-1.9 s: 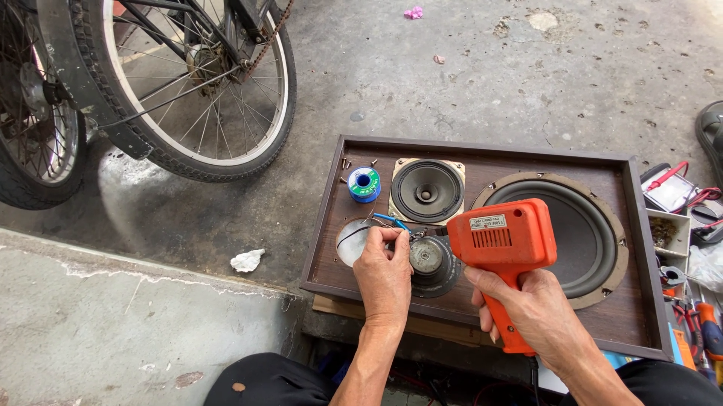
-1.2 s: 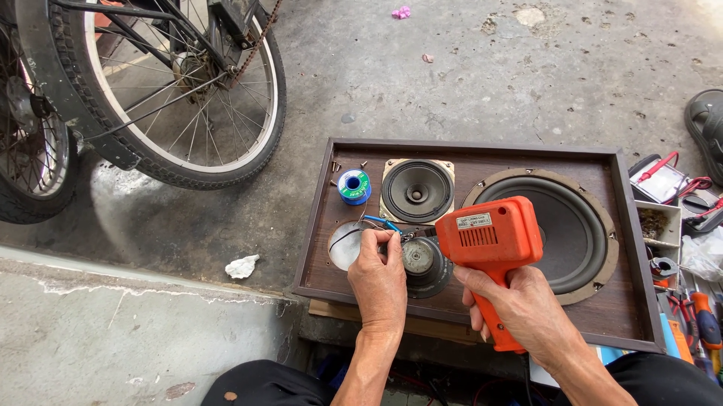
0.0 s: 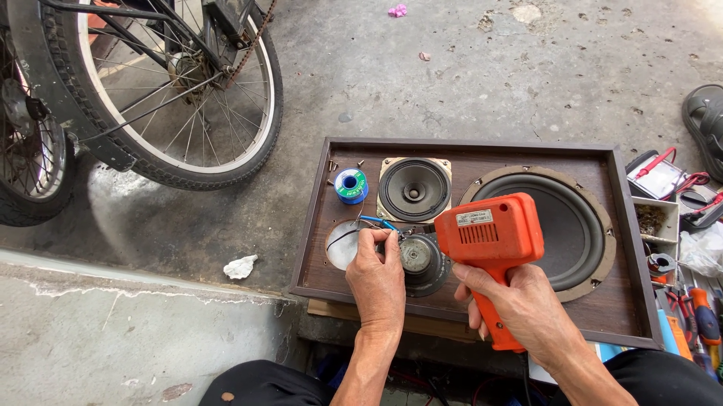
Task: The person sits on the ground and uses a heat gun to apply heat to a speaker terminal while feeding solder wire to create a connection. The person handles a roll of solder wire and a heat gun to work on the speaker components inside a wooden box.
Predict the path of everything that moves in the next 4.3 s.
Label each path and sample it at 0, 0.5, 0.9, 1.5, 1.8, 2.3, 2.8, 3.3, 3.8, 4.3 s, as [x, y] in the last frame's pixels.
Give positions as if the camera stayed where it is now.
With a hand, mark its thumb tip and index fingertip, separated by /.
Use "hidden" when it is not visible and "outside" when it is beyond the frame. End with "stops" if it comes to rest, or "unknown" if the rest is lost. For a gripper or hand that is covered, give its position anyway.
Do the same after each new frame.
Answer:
orange soldering gun: [491, 242] [497, 239] [500, 238] [466, 234] [464, 230] [466, 228] [501, 248] [499, 262] [493, 261] [493, 258]
left hand: [394, 234]/[390, 241] [392, 235]/[389, 240] [387, 237]/[388, 244] [406, 258]/[405, 265] [405, 255]/[403, 261] [385, 238]/[376, 239] [381, 236]/[383, 241] [379, 231]/[375, 240] [386, 234]/[378, 240] [387, 234]/[381, 241]
right hand: [456, 266]/[461, 298] [461, 262]/[459, 287] [463, 261]/[460, 281] [420, 264]/[423, 261] [416, 259]/[423, 252] [419, 259]/[425, 258] [463, 269]/[461, 284] [462, 284]/[461, 292] [459, 283]/[456, 289] [458, 279]/[452, 281]

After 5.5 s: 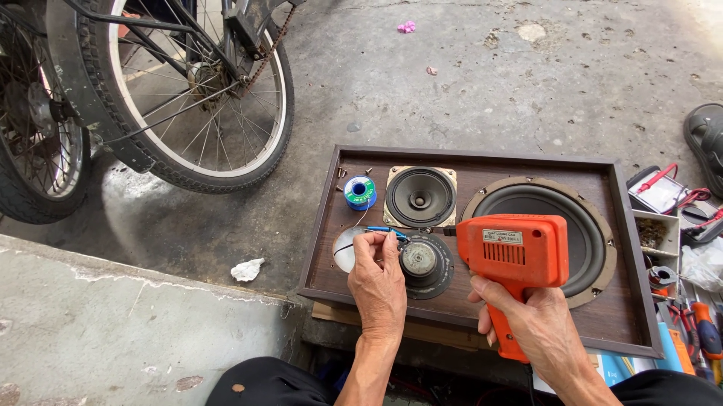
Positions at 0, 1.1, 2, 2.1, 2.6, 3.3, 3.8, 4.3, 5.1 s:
orange soldering gun: [514, 259] [502, 263] [502, 264] [501, 264] [495, 265] [490, 256] [489, 254] stops
right hand: [475, 279]/[469, 292] [468, 283]/[465, 292] [467, 283]/[461, 286] [466, 284]/[462, 287] [463, 286]/[461, 294] [459, 278]/[462, 296] stops

